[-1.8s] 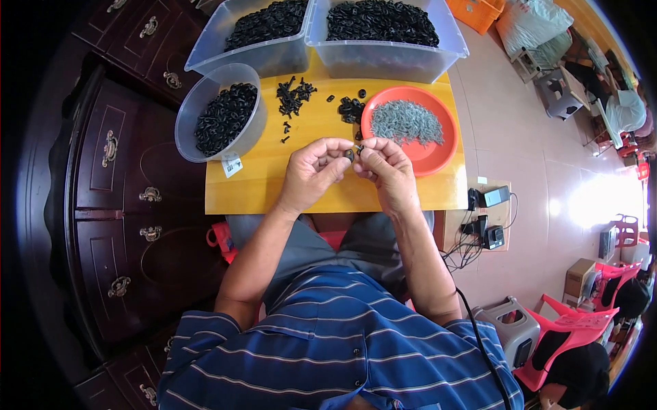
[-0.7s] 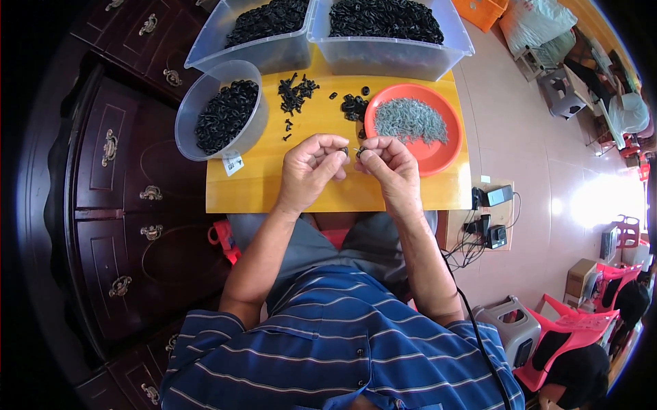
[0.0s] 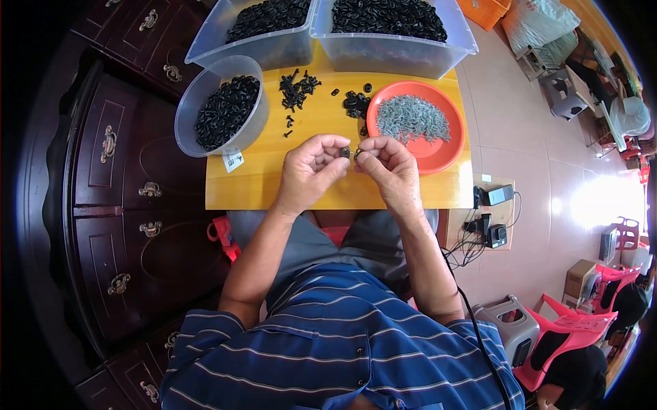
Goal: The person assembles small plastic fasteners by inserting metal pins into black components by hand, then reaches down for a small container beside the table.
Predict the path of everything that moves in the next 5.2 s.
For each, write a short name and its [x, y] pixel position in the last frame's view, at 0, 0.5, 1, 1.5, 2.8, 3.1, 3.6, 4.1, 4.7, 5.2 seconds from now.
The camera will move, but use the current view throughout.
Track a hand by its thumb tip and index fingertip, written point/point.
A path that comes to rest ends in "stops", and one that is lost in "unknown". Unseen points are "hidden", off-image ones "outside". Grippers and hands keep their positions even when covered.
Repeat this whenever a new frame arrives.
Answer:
left hand: [345, 162]/[347, 144] [346, 166]/[351, 147] [346, 165]/[352, 148] [347, 162]/[353, 148] [362, 162]/[363, 142] [359, 161]/[363, 143] [359, 160]/[363, 143] [358, 165]/[360, 144] [247, 41]/[249, 21] [186, 211]/[191, 215]
right hand: [361, 156]/[362, 147] [360, 158]/[359, 149] [358, 159]/[357, 152] [358, 158]/[356, 155] [368, 147]/[361, 153] [368, 147]/[358, 153] [367, 147]/[358, 154] [367, 148]/[358, 156] [360, 153]/[354, 152] [349, 158]/[345, 155]

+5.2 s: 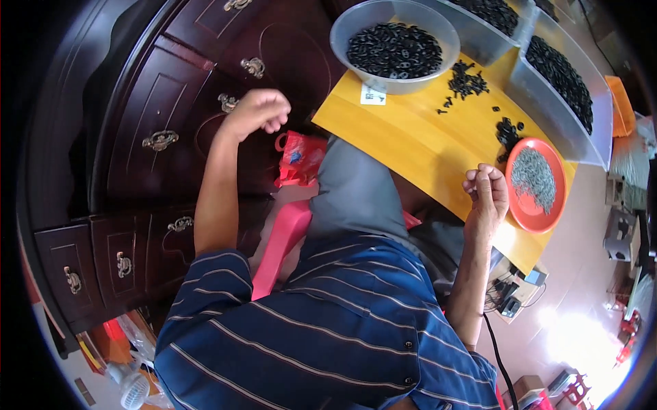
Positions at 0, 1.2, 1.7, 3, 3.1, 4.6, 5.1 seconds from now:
red plastic bag: [300, 159] [314, 164] [331, 179] [308, 181] [310, 181] [310, 175] [310, 175]
small teal-capped container: hidden hidden [325, 184] hidden hidden [315, 138] [308, 142]
left hand: [288, 110]/[289, 115] [317, 170]/[313, 163] [350, 186]/[353, 180] [293, 175]/[293, 170] [301, 175]/[299, 168] [309, 142]/[320, 127] [303, 148]/[313, 142]
right hand: [484, 173]/[480, 168] [470, 169]/[470, 166] [474, 169]/[475, 167] [459, 168]/[459, 165] stops

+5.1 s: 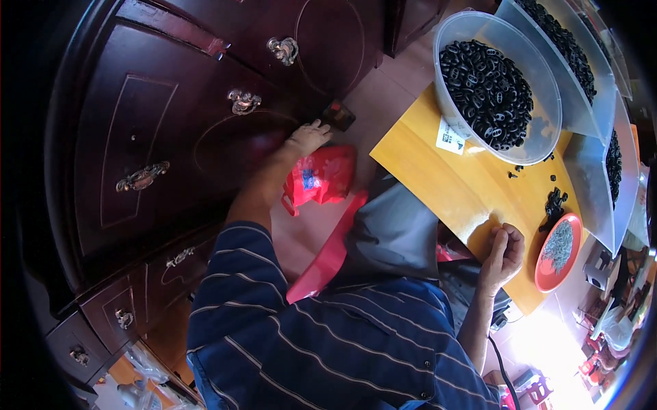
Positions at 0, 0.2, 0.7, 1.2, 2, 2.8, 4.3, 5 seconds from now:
left hand: [317, 142]/[328, 136] [313, 144]/[326, 127] [321, 142]/[312, 124] [328, 141]/[306, 122] [328, 140]/[310, 119] [325, 142]/[325, 136] [326, 142]/[321, 118] [325, 141]/[311, 118]

